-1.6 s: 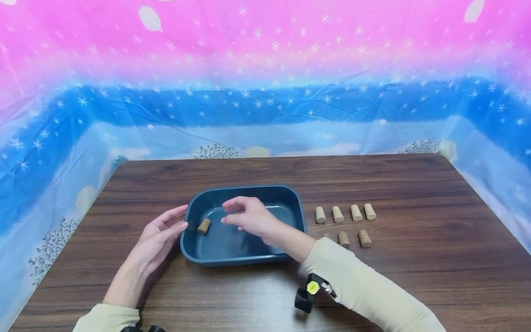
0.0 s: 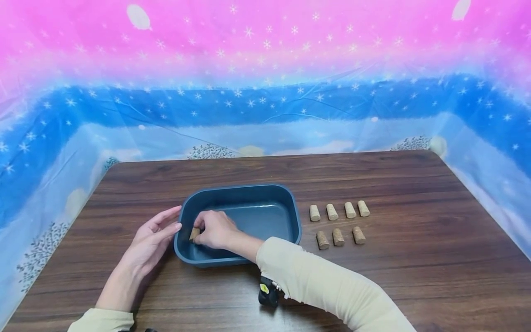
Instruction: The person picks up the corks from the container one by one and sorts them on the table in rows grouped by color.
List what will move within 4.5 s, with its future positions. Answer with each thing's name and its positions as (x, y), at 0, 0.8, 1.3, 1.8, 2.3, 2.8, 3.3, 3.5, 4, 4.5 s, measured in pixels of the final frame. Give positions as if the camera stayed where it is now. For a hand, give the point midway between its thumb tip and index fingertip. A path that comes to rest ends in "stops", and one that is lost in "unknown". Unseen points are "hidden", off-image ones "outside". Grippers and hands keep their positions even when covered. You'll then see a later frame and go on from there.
dark brown cork: (195, 234) (192, 225) (201, 218) (227, 222) (267, 213) (314, 208) (356, 218) (366, 222) (374, 230) (373, 233)
right hand: (193, 230) (188, 224) (199, 216) (225, 219) (263, 210) (309, 204) (348, 212) (357, 215) (364, 225) (363, 228)

